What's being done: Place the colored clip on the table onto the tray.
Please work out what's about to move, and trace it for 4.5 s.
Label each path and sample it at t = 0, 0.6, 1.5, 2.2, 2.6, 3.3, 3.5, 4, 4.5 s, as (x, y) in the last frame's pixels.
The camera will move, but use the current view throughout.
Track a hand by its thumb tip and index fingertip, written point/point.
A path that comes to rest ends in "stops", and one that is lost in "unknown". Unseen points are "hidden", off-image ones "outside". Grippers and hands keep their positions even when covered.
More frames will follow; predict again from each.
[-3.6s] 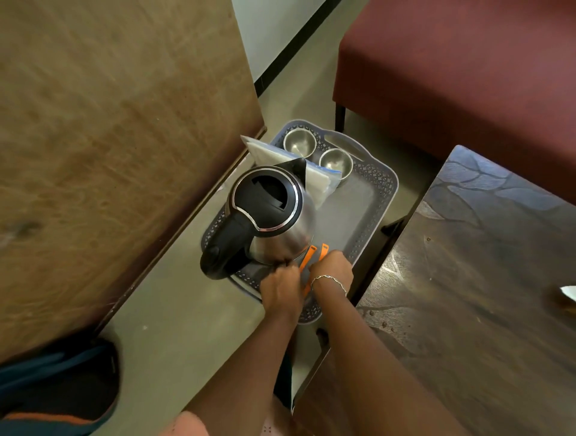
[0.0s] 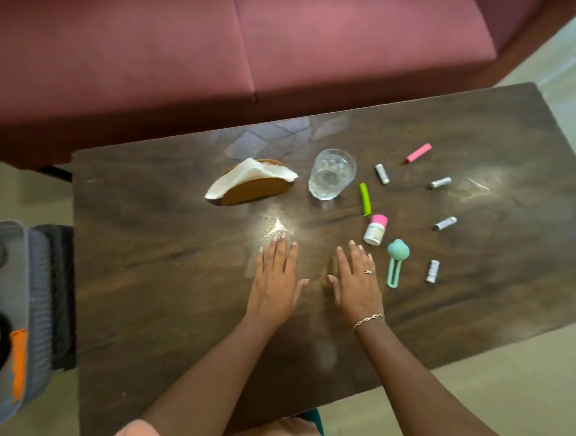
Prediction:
green clip: (365, 199) (365, 199) (363, 218) (191, 272) (7, 337) (30, 355) (34, 353) (32, 365) (32, 365)
pink clip: (419, 153) (419, 153) (424, 178) (240, 246) (66, 302) (40, 355) (44, 361) (40, 366) (40, 366)
left hand: (305, 277)/(292, 241) (377, 210)/(374, 200) (361, 222)/(367, 200) (188, 274)/(185, 268) outside (14, 367)/(21, 361) (18, 367)/(29, 363) (2, 381)/(18, 372) (15, 380)/(15, 378)
right hand: (334, 281)/(344, 251) (436, 206)/(434, 197) (426, 184)/(424, 176) (246, 244)/(241, 235) (84, 300)/(63, 295) (27, 340)/(30, 345) (27, 335)/(33, 336) (23, 342)/(24, 344) (24, 325)/(7, 328)

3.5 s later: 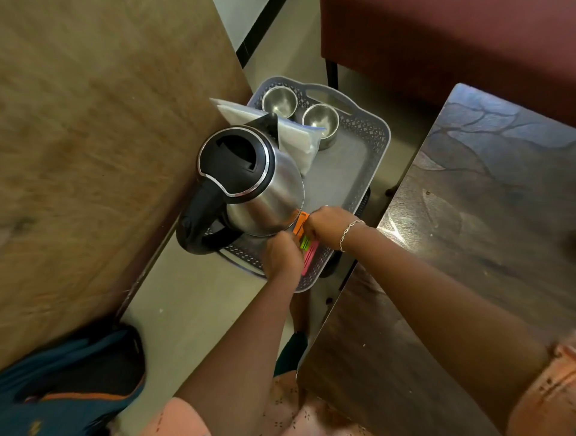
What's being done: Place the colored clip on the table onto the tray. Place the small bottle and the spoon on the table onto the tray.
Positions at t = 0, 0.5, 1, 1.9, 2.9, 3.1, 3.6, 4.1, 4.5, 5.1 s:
small white bottle with pink cap: outside outside outside outside outside outside outside outside outside (490, 269)
left hand: (294, 247)/(298, 248) (282, 250)/(289, 249) (289, 256)/(286, 252) (414, 272)/(395, 249) outside outside outside outside outside (486, 284)/(501, 252)
right hand: (318, 229)/(314, 230) (310, 231)/(302, 229) (330, 222)/(309, 211) (458, 277)/(482, 242) outside outside outside outside outside (564, 298)/outside

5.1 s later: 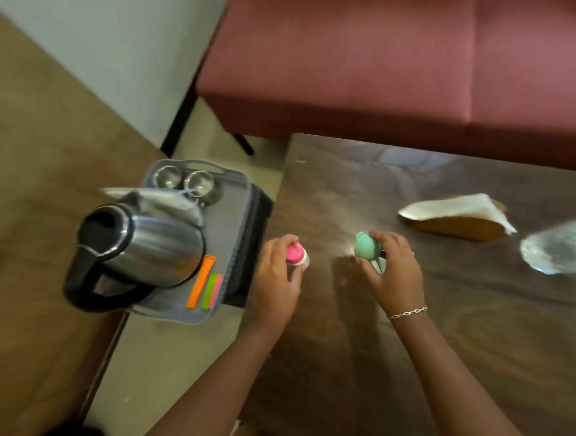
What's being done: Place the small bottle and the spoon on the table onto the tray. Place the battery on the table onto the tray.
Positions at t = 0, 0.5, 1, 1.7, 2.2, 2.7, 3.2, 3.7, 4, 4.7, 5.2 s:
small white bottle with pink cap: (297, 255) (186, 265) (188, 271) (191, 275) (205, 265) (212, 256) stops
mint green spoon: (369, 249) (190, 212) (205, 233) (205, 227) stops
left hand: (299, 267)/(296, 241) (184, 269)/(174, 249) (186, 276)/(177, 254) (189, 283)/(182, 262) (201, 274)/(197, 255) (209, 259)/(210, 245) (258, 267)/(251, 238) (461, 335)/(448, 279) (565, 362)/(564, 301) outside outside
right hand: (358, 261)/(368, 240) (191, 224)/(194, 203) (198, 231)/(211, 217) (197, 224)/(213, 209) (194, 197)/(212, 195) (225, 188)/(250, 179) (292, 222)/(315, 198) (505, 309)/(512, 292) outside outside outside

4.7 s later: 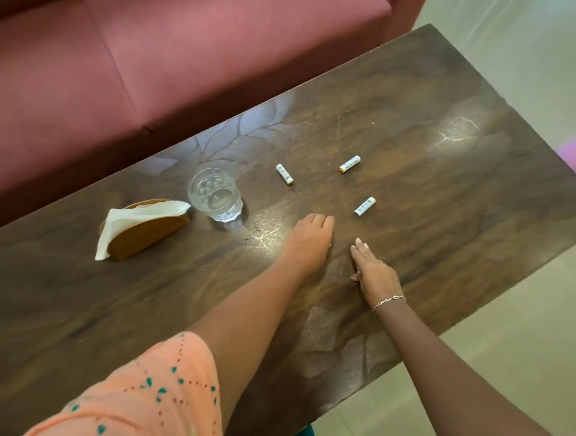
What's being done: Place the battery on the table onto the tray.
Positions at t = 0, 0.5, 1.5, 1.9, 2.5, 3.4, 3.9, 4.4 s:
white battery: (364, 206) (317, 238) (204, 315) outside outside outside stops
white battery: hidden hidden (297, 281) (129, 321) outside outside outside outside
left hand: (329, 237)/(331, 218) (363, 207)/(382, 194) (207, 316)/(201, 318) outside outside outside outside outside
right hand: (359, 270)/(351, 242) (359, 269)/(350, 241) (302, 290)/(294, 267) (127, 330)/(117, 317) outside outside outside outside

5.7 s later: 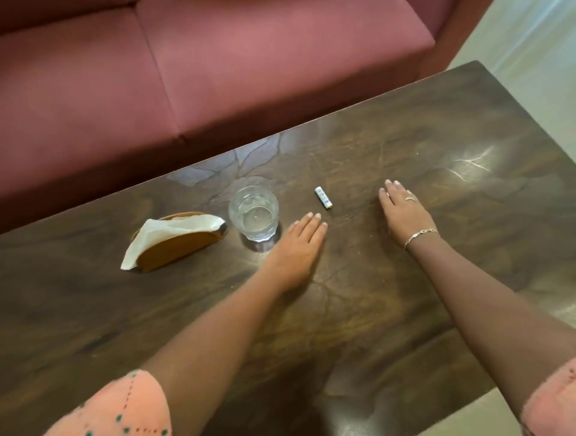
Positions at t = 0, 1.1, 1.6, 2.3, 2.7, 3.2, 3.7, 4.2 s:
white battery: (323, 197) (271, 302) (28, 394) outside outside outside outside outside
white battery: hidden (317, 296) (111, 356) outside outside outside outside outside
left hand: (309, 242)/(322, 215) (265, 306)/(265, 300) (39, 394)/(39, 385) outside outside outside outside outside
right hand: (397, 206)/(386, 183) (314, 298)/(315, 297) (98, 361)/(110, 358) outside outside outside outside outside

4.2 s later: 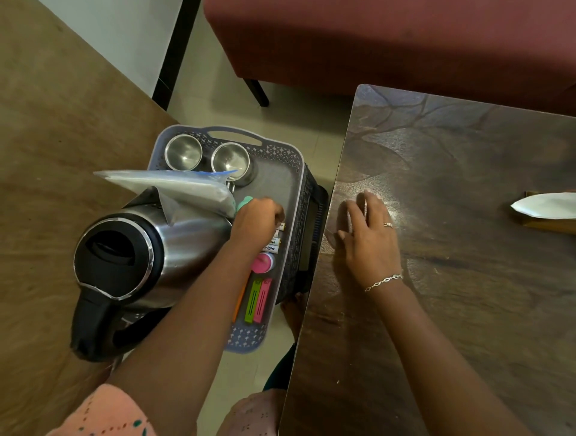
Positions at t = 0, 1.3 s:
left hand: (270, 216)/(281, 218) (289, 242)/(280, 215)
right hand: (343, 232)/(351, 202) (331, 245)/(354, 203)

